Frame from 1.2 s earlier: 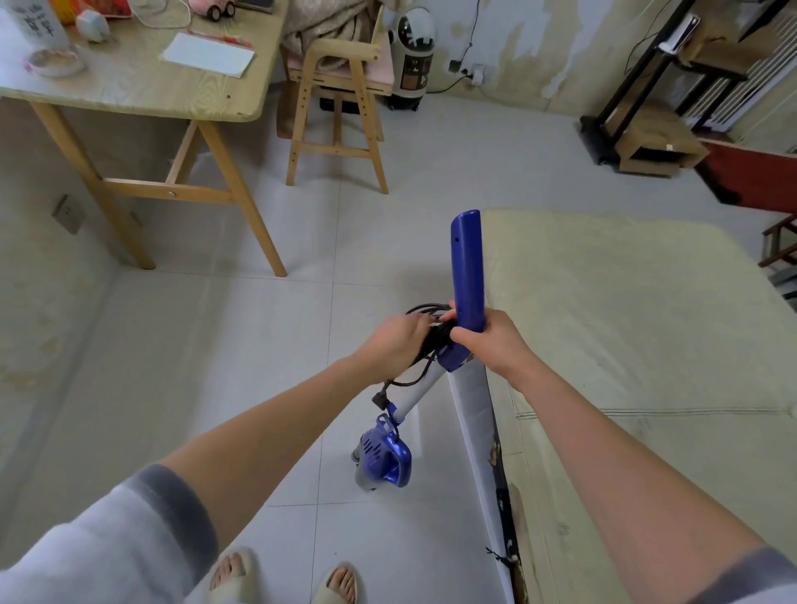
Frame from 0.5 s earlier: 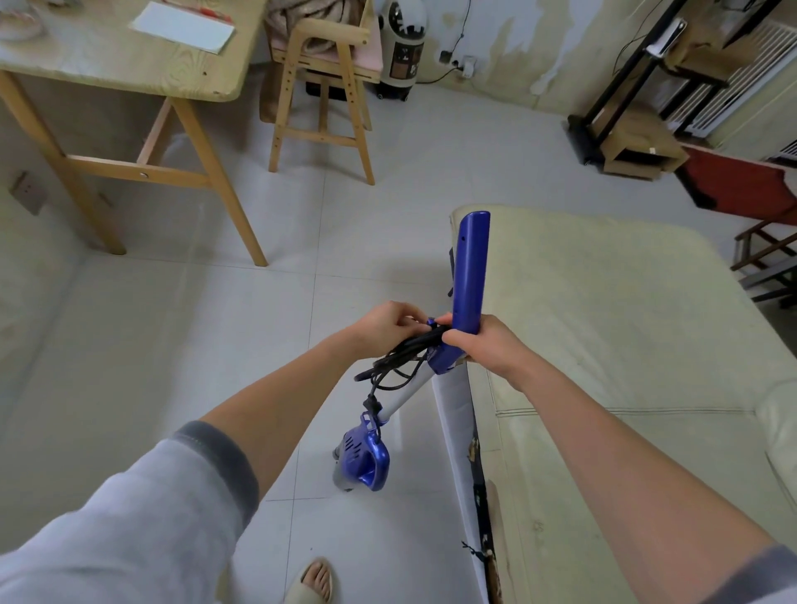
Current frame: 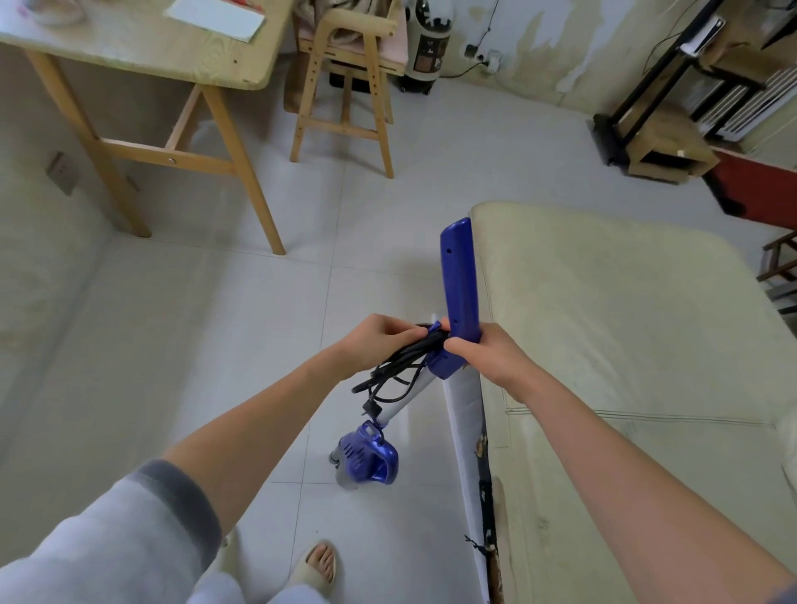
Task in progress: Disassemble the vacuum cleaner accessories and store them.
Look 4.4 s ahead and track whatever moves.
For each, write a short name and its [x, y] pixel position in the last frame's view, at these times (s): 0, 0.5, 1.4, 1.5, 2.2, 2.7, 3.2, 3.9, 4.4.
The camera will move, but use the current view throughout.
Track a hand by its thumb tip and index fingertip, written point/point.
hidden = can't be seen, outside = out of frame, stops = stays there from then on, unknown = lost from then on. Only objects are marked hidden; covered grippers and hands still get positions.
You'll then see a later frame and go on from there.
blue stick vacuum cleaner with black cord: [438, 366] [306, 410] hidden hidden hidden hidden hidden hidden hidden
left hand: [425, 327]/[426, 343] [271, 387]/[298, 379] unknown
right hand: [444, 345]/[437, 343] [299, 393]/[304, 399] unknown

